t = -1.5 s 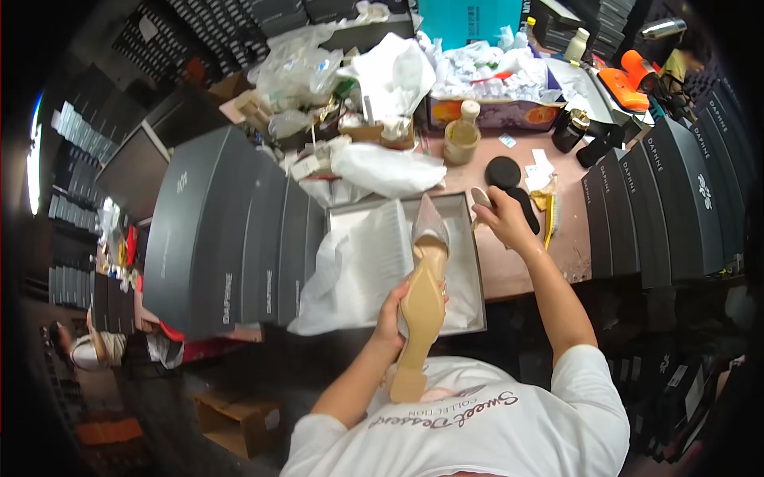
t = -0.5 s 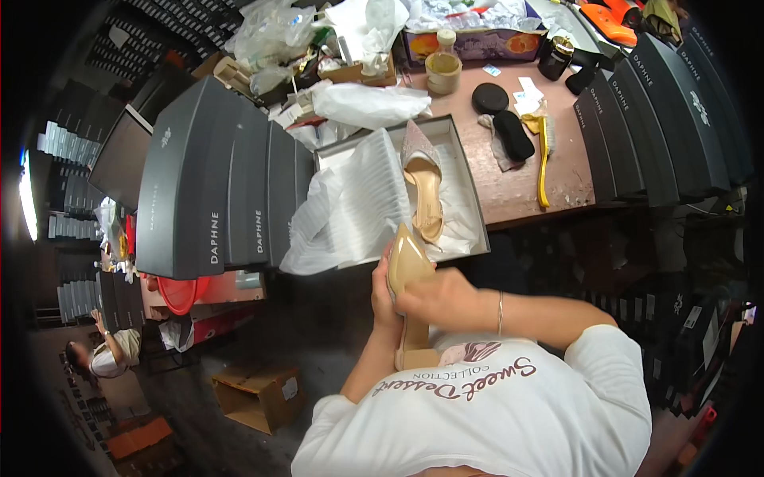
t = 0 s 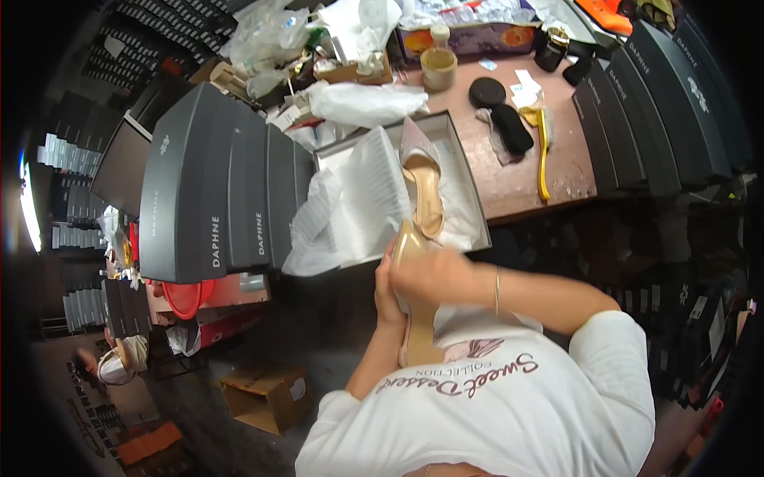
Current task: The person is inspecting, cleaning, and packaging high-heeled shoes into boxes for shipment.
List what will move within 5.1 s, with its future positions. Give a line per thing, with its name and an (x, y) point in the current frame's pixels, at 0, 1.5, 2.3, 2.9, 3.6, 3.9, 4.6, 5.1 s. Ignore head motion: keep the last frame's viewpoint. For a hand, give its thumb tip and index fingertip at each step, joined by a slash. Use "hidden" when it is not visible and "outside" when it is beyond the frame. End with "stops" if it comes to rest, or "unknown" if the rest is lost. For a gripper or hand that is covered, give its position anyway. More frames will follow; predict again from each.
glittery high-heeled shoe with tan sole: (415, 298) (414, 294) (413, 296) (378, 288) (386, 285) (393, 274) (400, 246) (402, 243)
small yellow-stained wiping cloth: hidden hidden hidden (434, 288) (462, 267) (465, 254) (454, 25) (445, 43)
left hand: (386, 260)/(401, 237) (384, 257)/(411, 245) (382, 258)/(411, 245) (394, 282)/(403, 283) (413, 296)/(415, 291) (422, 288)/(422, 282) (423, 262)/(418, 249) (424, 259)/(425, 247)
right hand: (402, 280)/(407, 268) (406, 275)/(404, 264) (423, 297)/(431, 298) (443, 289)/(441, 281) (463, 262)/(461, 257) (466, 254)/(461, 241) (453, 25)/(450, 17) (446, 46)/(441, 28)

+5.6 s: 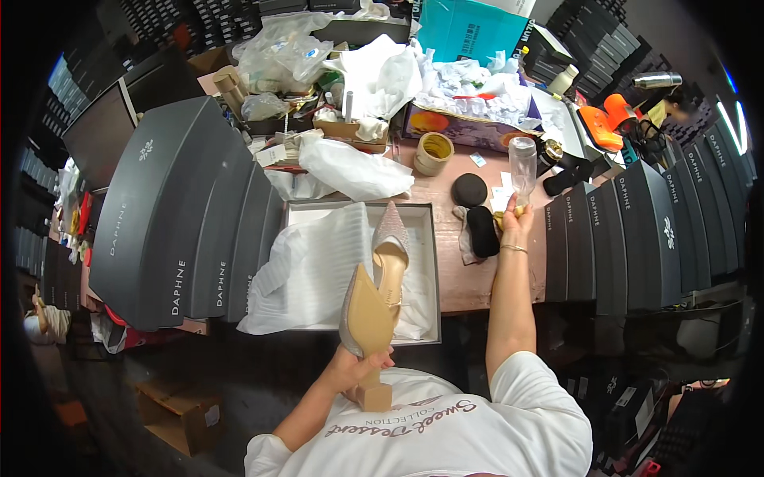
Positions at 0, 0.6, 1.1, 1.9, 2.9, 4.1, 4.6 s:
glittery high-heeled shoe with tan sole: (368, 332) (356, 322) (366, 346) (380, 367) (319, 320) (346, 272) (346, 272)
glittery high-heeled shoe with tan sole: (390, 255) (390, 255) (390, 255) (390, 255) (390, 255) (377, 328) (378, 359)
small yellow-stained wiping cloth: (511, 213) (448, 133) (373, 346) (381, 370) (365, 353) (464, 337) (440, 330)
small clear bottle with white cap: (522, 169) (442, 140) (447, 134) stops
left hand: (385, 355)/(387, 344) (383, 348)/(386, 338) (391, 366)/(390, 357) (391, 380)/(389, 376) (341, 312)/(340, 314) (384, 352)/(388, 348) (394, 379)/(392, 379)
right hand: (530, 204)/(520, 196) (445, 134)/(453, 115) (386, 356)/(378, 351) (381, 387)/(381, 380) (367, 362)/(371, 358) (455, 316)/(454, 314) (391, 335)/(398, 329)

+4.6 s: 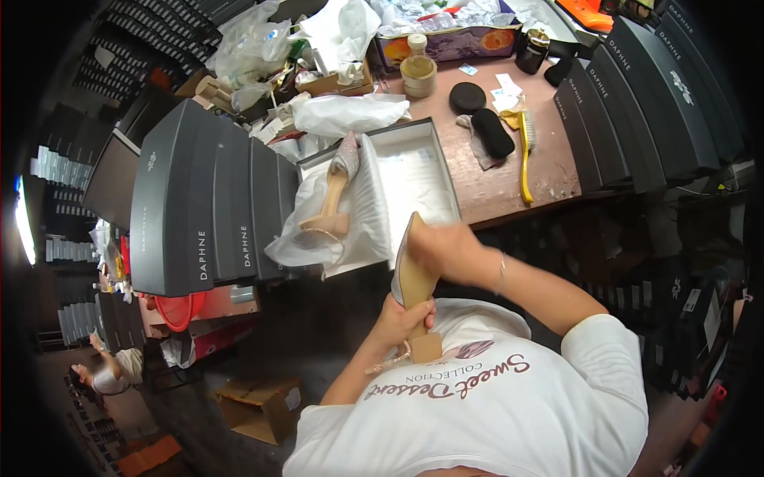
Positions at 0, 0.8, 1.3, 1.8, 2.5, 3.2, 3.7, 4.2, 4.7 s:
glittery high-heeled shoe with tan sole: (414, 284) (414, 285) (413, 288) (391, 271) (343, 256) (345, 217) (368, 225) (362, 223) (410, 210)
small yellow-stained wiping cloth: (451, 228) (418, 229) (428, 221) (438, 212) (396, 282) (447, 119) stops
left hand: (433, 302)/(432, 301) (429, 307)/(430, 301) (428, 310)/(427, 303) (408, 281)/(413, 290) (359, 259)/(370, 264) (334, 211)/(365, 214) (368, 228)/(380, 211) (376, 225)/(381, 220) (433, 241)/(421, 214)
right hand: (419, 253)/(425, 246) (428, 253)/(429, 247) (413, 271)/(417, 263) (430, 205)/(434, 207) (399, 301)/(403, 292) (430, 208)/(423, 165) (424, 244)/(403, 235) (467, 229)/(437, 241) (434, 295)/(437, 225)

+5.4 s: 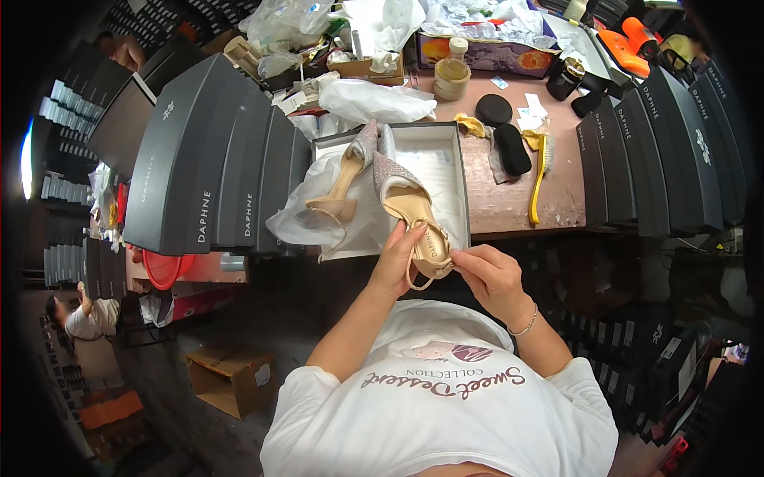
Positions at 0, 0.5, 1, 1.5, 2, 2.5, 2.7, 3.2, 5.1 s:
glittery high-heeled shoe with tan sole: (413, 212) (435, 207) (532, 226) (535, 221) (518, 218) (485, 173) (480, 168) stops
thin white shoe wrapping bag: (446, 203) (446, 203) (425, 216) (422, 200) (396, 191) (364, 219) (381, 267) (388, 262) (372, 263)
white ribbed foam sheet: (370, 209) (370, 209) (370, 209) (370, 209) (370, 209) (370, 209) (370, 209) (370, 209) (393, 173)
left hand: (419, 223)/(425, 214) (453, 233)/(447, 214) (428, 209)/(429, 202) (355, 185)/(365, 170) (317, 179)/(315, 171) (303, 149)/(310, 130) (438, 222)/(437, 206) (410, 194)/(408, 192) (332, 208)/(334, 209)
right hand: (460, 265)/(456, 255) (455, 285)/(468, 212) (522, 281)/(529, 229) (533, 267)/(526, 221) (527, 268)/(508, 223) (486, 200)/(497, 170) (475, 187)/(480, 162) (484, 207)/(482, 192) (426, 187)/(420, 176)

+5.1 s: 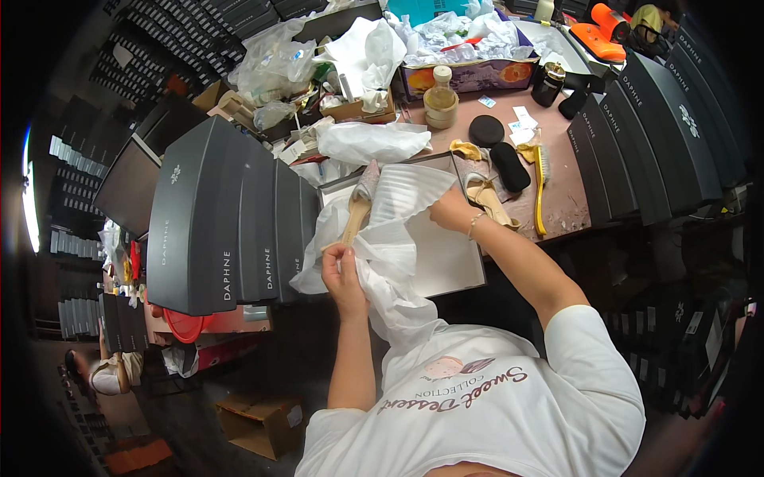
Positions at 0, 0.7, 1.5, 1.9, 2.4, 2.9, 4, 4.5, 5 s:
glittery high-heeled shoe with tan sole: (483, 193) (483, 193) (482, 189) (386, 271) (415, 300) (406, 298) (414, 291) (405, 301) (414, 306)
thin white shoe wrapping bag: (392, 298) (438, 232) (395, 240) stops
white ribbed foam sheet: (400, 209) (384, 218) stops
white cardboard toe insert: hidden hidden (504, 301) (418, 193) (419, 193) (419, 193) (419, 193) (433, 188) (404, 315)
left hand: (347, 251)/(348, 251) (383, 159)/(380, 154) (420, 193)/(456, 186) (346, 264)/(395, 252) (386, 282)/(423, 274) (368, 286)/(409, 274) (387, 279)/(418, 269) (372, 291)/(417, 279) (407, 298)/(412, 285)
right hand: (433, 215)/(426, 205) (535, 245)/(530, 234) (510, 293)/(511, 284) (439, 211)/(428, 199) (410, 272)/(413, 263) (436, 266)/(447, 257) (410, 274)/(415, 267) (439, 215)/(432, 208) (421, 311)/(417, 289)

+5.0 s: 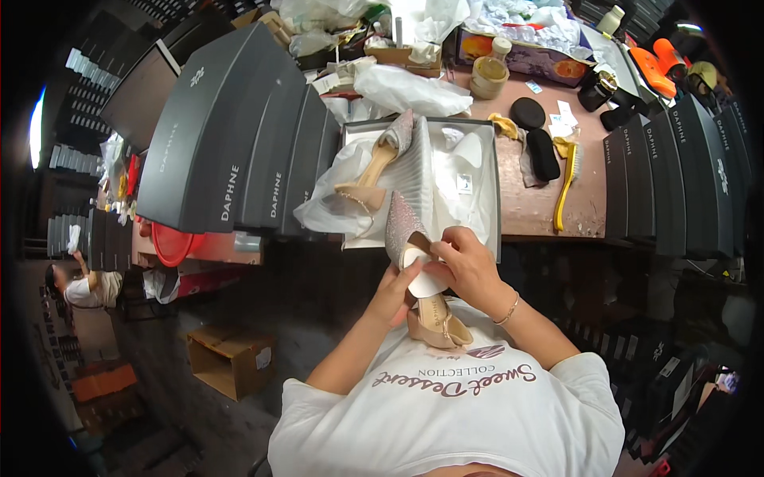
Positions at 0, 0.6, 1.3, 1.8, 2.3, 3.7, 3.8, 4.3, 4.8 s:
glittery high-heeled shoe with tan sole: (378, 163) (378, 163) (378, 163) (378, 163) (378, 163) (377, 161) (374, 159) (377, 161) (419, 235)
glittery high-heeled shoe with tan sole: (420, 268) (419, 268) (436, 273) (430, 264) (436, 270) (525, 170) stops
white cardboard toe insert: (423, 274) (411, 247) (413, 241) (415, 237) hidden hidden hidden hidden hidden
white cardboard toe insert: (469, 149) (469, 149) (424, 239) (411, 229) (417, 242) hidden hidden hidden hidden
crumpled white paper wad: (451, 137) (451, 137) (451, 137) (450, 137) (423, 249) hidden hidden hidden hidden
left hand: (417, 259)/(423, 246) (417, 257)/(431, 253) (411, 244)/(440, 241) (413, 244)/(443, 252) (413, 249)/(443, 247) (381, 179)/(366, 174) (382, 175)/(364, 161) (378, 171)/(369, 161) (417, 236)/(417, 219)
right hand: (430, 275)/(431, 252) (449, 217)/(454, 199) (438, 245)/(433, 231) (448, 143)/(459, 136) (437, 269)/(429, 254) (463, 187)/(465, 177) (466, 176)/(468, 165) (438, 177)/(439, 172) (426, 205)/(425, 202)

